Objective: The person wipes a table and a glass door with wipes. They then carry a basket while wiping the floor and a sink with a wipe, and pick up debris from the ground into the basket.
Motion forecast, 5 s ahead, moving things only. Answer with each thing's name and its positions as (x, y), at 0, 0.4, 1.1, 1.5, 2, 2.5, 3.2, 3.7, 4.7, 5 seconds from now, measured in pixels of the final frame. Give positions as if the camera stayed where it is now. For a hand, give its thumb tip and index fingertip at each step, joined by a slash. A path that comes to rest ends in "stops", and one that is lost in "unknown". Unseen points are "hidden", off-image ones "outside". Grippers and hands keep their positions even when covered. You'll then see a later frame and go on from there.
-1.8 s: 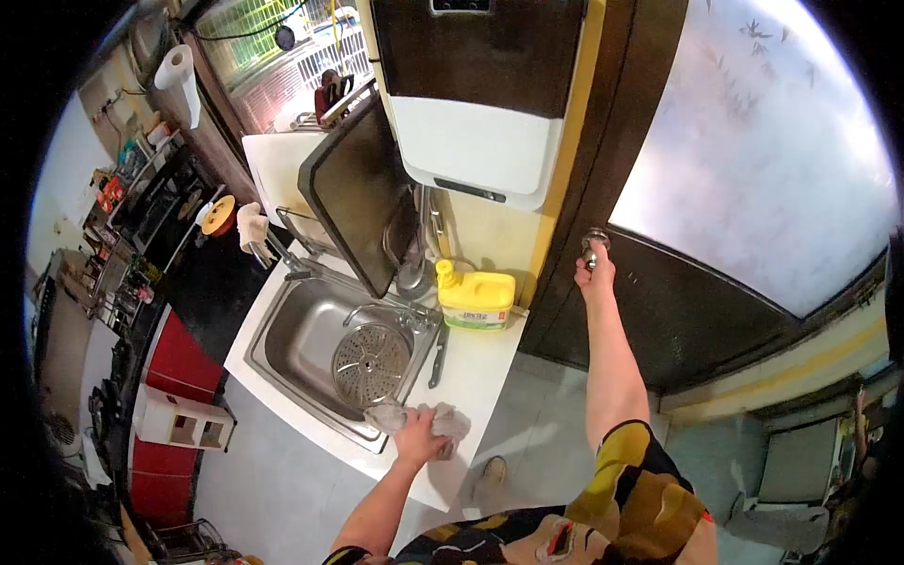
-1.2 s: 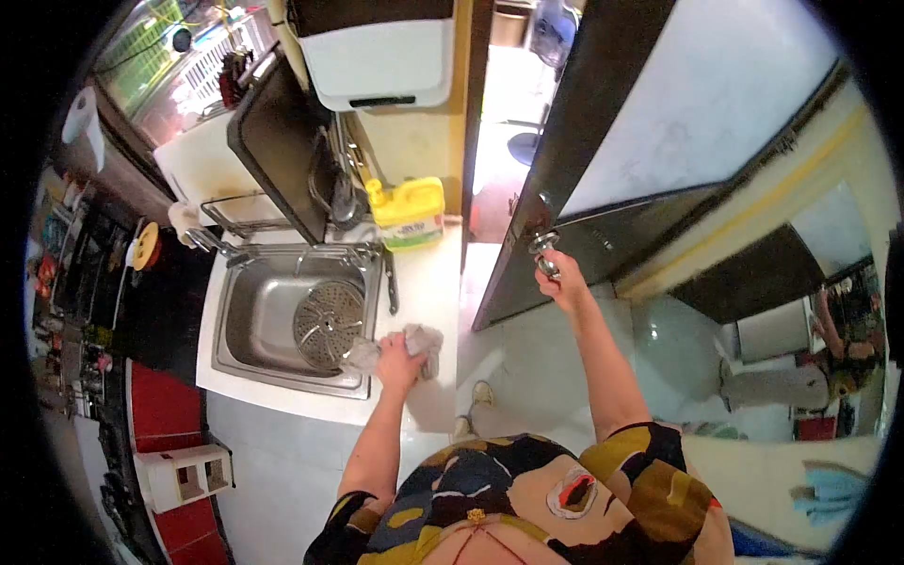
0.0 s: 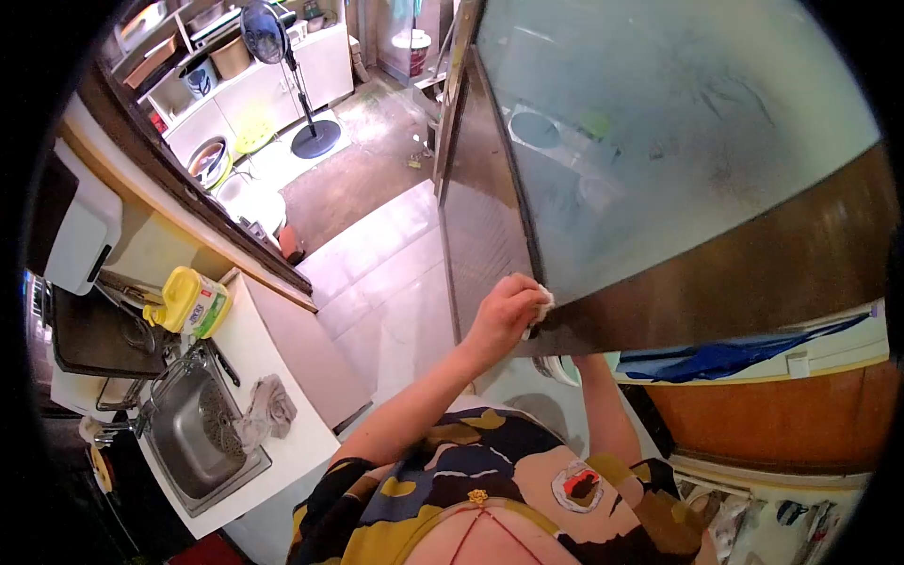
brown door with frosted glass panel: (593, 198) (609, 194) (611, 150) (589, 134) (576, 131) hidden hidden hidden (526, 88) (526, 88)
white wet wipe: (542, 302) (534, 175) (573, 175) (509, 86) (523, 100) (482, 52) (479, 82) (479, 103) (386, 46) (342, 35)
left hand: (533, 306)/(540, 295) (527, 166)/(527, 165) (565, 165)/(564, 160) (502, 77)/(501, 76) (515, 91)/(516, 89) (476, 48)/(472, 48) (472, 83)/(471, 84) (473, 99)/(474, 97) (385, 41)/(392, 39) (330, 31)/(346, 28)
right hand: (576, 305)/(573, 297) (609, 301)/(605, 293) (662, 308)/(651, 298) (667, 317)/(657, 302) (666, 317)/(656, 303) unknown

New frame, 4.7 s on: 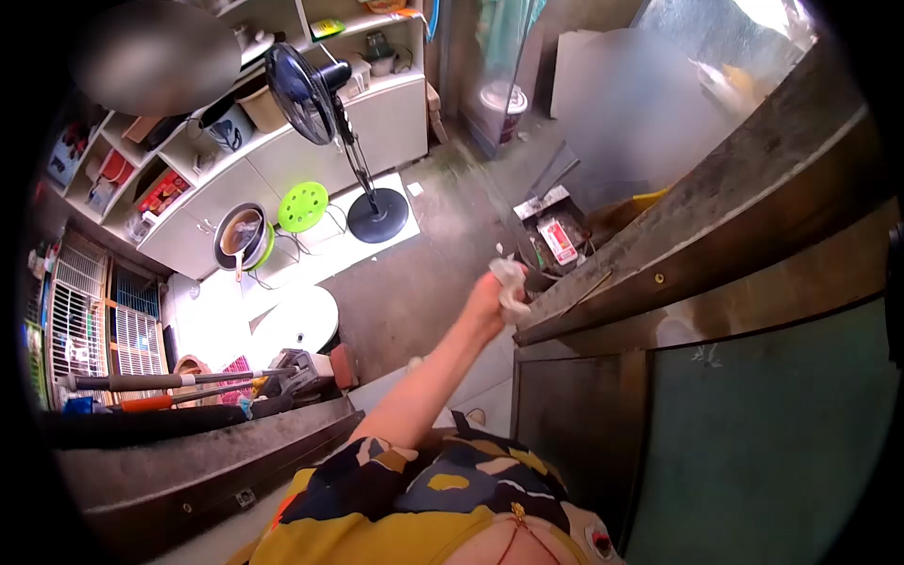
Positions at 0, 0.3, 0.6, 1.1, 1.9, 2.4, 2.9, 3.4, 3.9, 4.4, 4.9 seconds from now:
white wet wipe: (510, 287) (427, 234) (358, 238) (294, 236) (257, 228) (232, 261) (235, 259) (225, 252) (224, 247) (197, 282) (173, 319)
left hand: (509, 271)/(522, 269) (402, 213)/(434, 209) (356, 245)/(360, 219) (275, 256)/(278, 253) (249, 230)/(254, 218) (223, 259)/(221, 258) (248, 341)/(252, 345) (228, 294)/(230, 298) (243, 308)/(247, 314) (223, 319)/(226, 324) (192, 324)/(195, 329)
right hand: (557, 484)/(556, 488) (539, 387)/(537, 385) (370, 252)/(371, 235) (306, 208)/(307, 212) (249, 221)/(248, 229) (233, 266)/(235, 267) (230, 259)/(233, 262) (222, 254)/(223, 256) (221, 245)/(222, 246) (192, 283)/(192, 285) (169, 321)/(171, 322)

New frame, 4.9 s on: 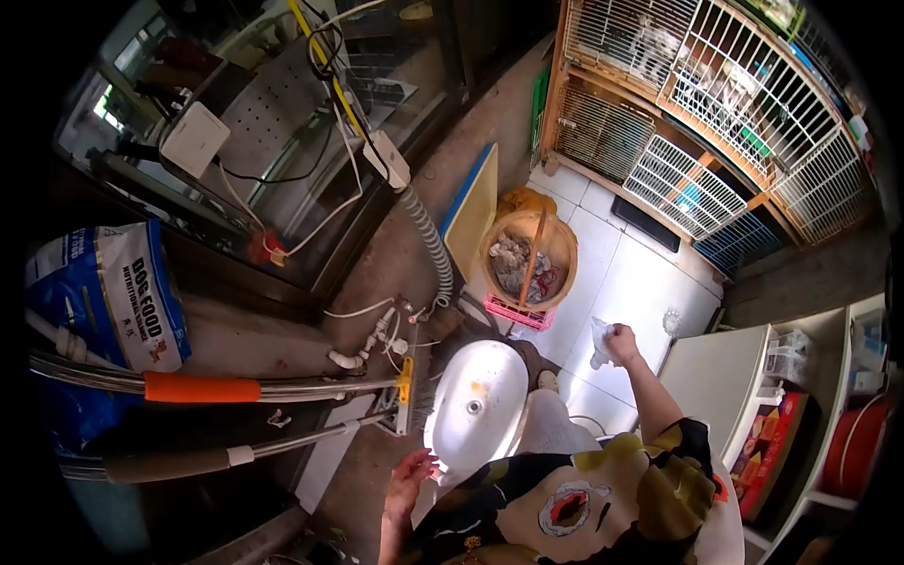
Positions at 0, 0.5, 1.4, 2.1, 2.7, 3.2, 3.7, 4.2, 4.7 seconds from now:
white wet wipe: (602, 343) (570, 346) (495, 348) (557, 346) (540, 335) (560, 343) (636, 372) (674, 337) hidden
wicker basket with trash: (528, 260) (528, 260) (498, 323) (478, 393) (474, 408) (473, 405) (506, 366) (563, 251) hidden
pink wire cage: (518, 311) (518, 311) (518, 311) (518, 311) (532, 275) (551, 289) (643, 317) (700, 293) hidden
left hand: (427, 461)/(429, 450) (398, 439)/(400, 431) (468, 365)/(468, 357) (468, 399)/(469, 395) (467, 419)/(468, 419) (447, 416)/(454, 421) (509, 360)/(507, 364) (585, 233)/(588, 242) unknown
right hand: (605, 336)/(604, 335) (572, 338)/(568, 337) (504, 348)/(503, 345) (559, 334)/(554, 334) (543, 317)/(543, 322) (571, 333)/(566, 332) (647, 363)/(642, 363) (684, 338)/(679, 329) unknown

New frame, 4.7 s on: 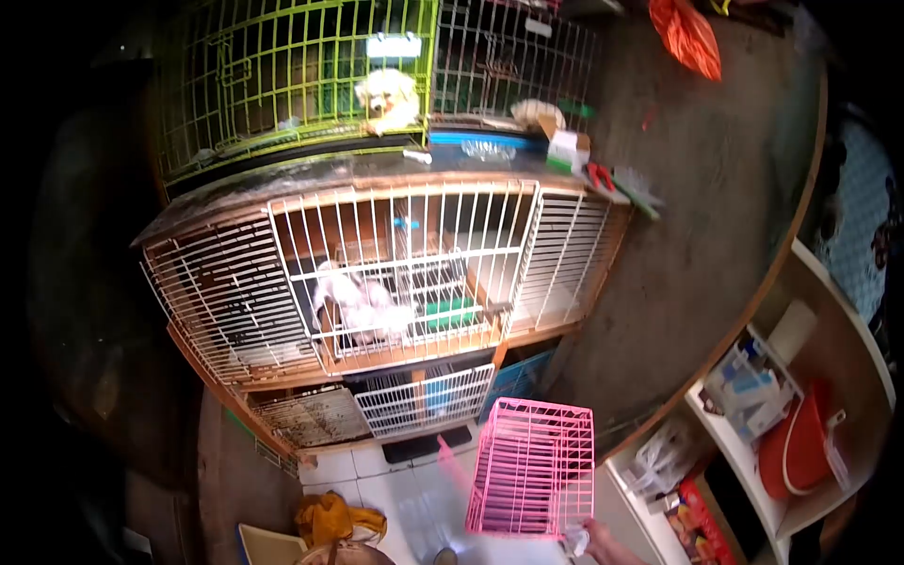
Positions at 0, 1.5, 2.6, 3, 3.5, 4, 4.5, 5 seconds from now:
white wet wipe: hidden (490, 486) (381, 515) (332, 516) (346, 486) (378, 483) (419, 476) (471, 463)
wicker basket with trash: hidden (373, 548) outside outside outside outside outside outside
pink wire cage: hidden (498, 452) (511, 435) stops
mustard-yellow garment: (339, 520) (339, 520) (339, 520) (339, 523) (338, 510) (375, 472) (384, 466) (439, 479)

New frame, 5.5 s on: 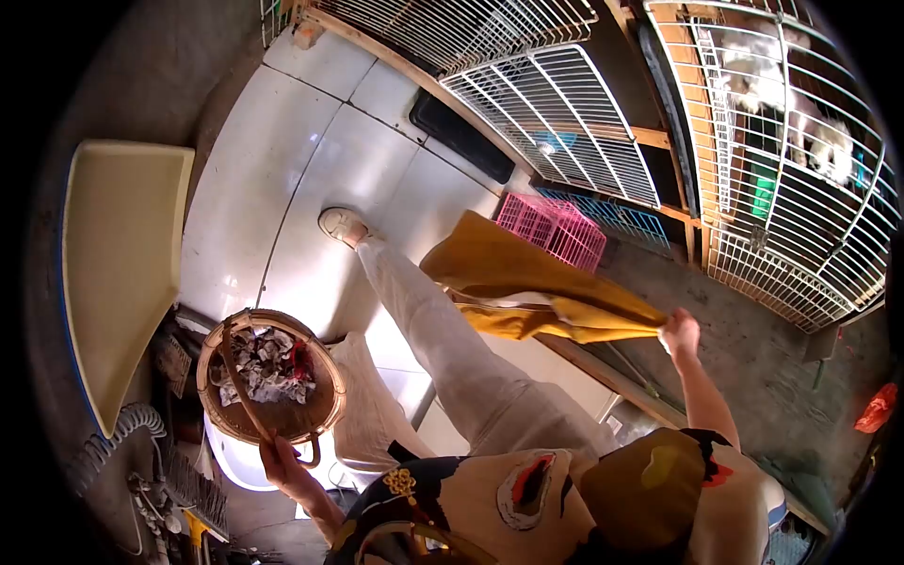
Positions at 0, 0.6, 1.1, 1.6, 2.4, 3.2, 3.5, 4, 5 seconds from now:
white wet wipe: (664, 339) (638, 291) (354, 170) (359, 75) hidden (176, 206) (174, 265) (202, 290) (214, 281)
wicker basket with trash: (270, 377) (281, 360) (252, 371) (246, 330) hidden (238, 349) (240, 373) (240, 378) (242, 388)
mustard-yellow garment: (530, 287) (538, 240) stops
left hand: (277, 440)/(273, 430) (290, 429)/(286, 421) (277, 428)/(277, 423) (266, 391)/(264, 388) unknown
right hand: (669, 321)/(672, 320) (644, 280)/(650, 281) (355, 164)/(353, 159) (360, 68)/(366, 64) unknown

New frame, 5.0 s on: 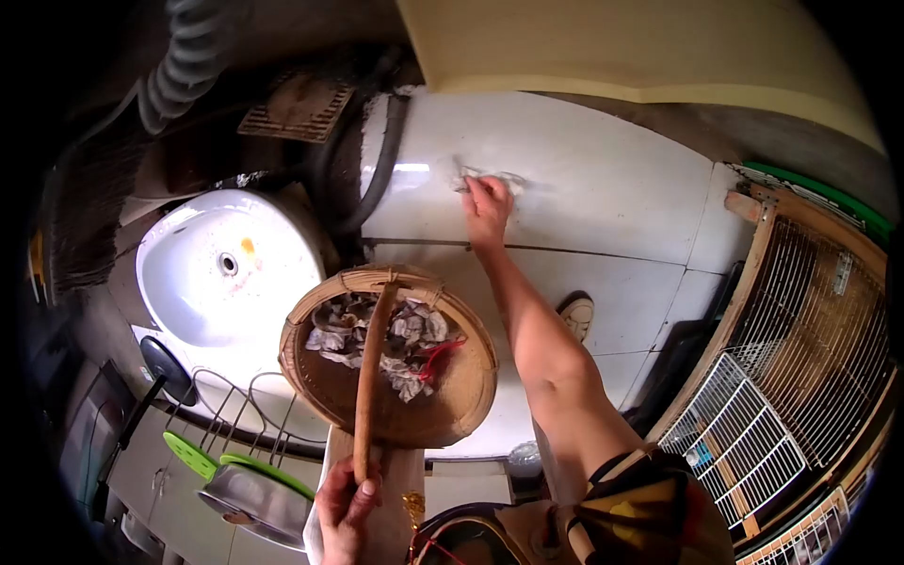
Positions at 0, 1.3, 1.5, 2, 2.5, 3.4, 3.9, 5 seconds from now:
white wet wipe: (487, 181) (634, 230) (596, 237) (563, 241) (656, 330) (661, 283) (615, 291) (168, 396)
wicker basket with trash: (388, 356) (445, 332) (433, 340) (436, 357) (489, 353) (535, 339) (468, 353) (180, 478)
left hand: (378, 483)/(376, 468) (411, 469)/(401, 452) (401, 471)/(395, 455) (390, 476)/(388, 461) (438, 476)/(434, 465) (510, 478)/(496, 478) (439, 490)/(429, 472) (206, 521)/(209, 514)
right hand: (471, 194)/(470, 183) (631, 231)/(635, 224) (594, 241)/(596, 235) (550, 262)/(545, 256) (653, 331)/(658, 331) (657, 285)/(661, 279) (616, 293)/(619, 295) (173, 396)/(158, 381)

